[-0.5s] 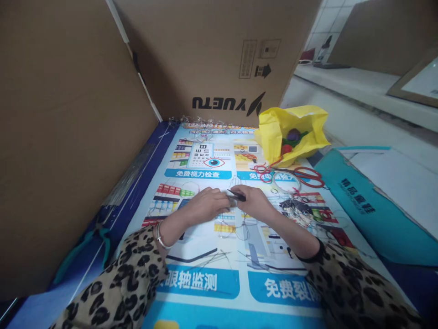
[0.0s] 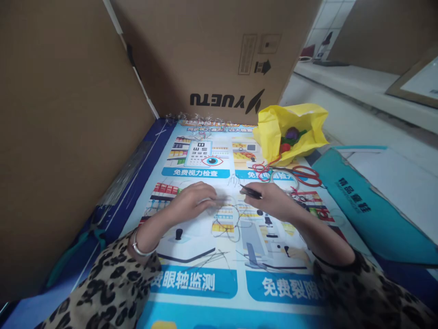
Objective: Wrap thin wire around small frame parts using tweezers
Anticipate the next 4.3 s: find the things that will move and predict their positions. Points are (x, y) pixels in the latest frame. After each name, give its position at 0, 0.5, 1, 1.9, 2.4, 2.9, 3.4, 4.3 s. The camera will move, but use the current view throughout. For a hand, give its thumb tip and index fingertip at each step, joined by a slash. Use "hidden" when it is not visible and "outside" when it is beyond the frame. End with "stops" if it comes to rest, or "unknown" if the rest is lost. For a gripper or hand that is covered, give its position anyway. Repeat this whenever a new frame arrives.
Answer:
dark metal tweezers: (250, 192) (244, 200) (243, 200) (306, 165) (259, 180) (238, 198) (233, 186) (221, 186)
thin wire frame piece: (227, 214) (230, 208) (232, 206) (258, 220) (258, 220) (232, 221) (220, 205) (211, 200)
left hand: (216, 205)/(220, 202) (229, 204)/(231, 200) (221, 198)/(226, 197) (246, 228)/(243, 201) (236, 216)/(235, 196) (216, 216)/(217, 208) (213, 199)/(209, 200) (206, 190)/(207, 191)
right hand: (246, 199)/(242, 196) (243, 205)/(247, 207) (244, 205)/(246, 206) (295, 164)/(277, 161) (256, 186)/(252, 186) (244, 205)/(242, 199) (232, 192)/(231, 189) (223, 189)/(225, 189)

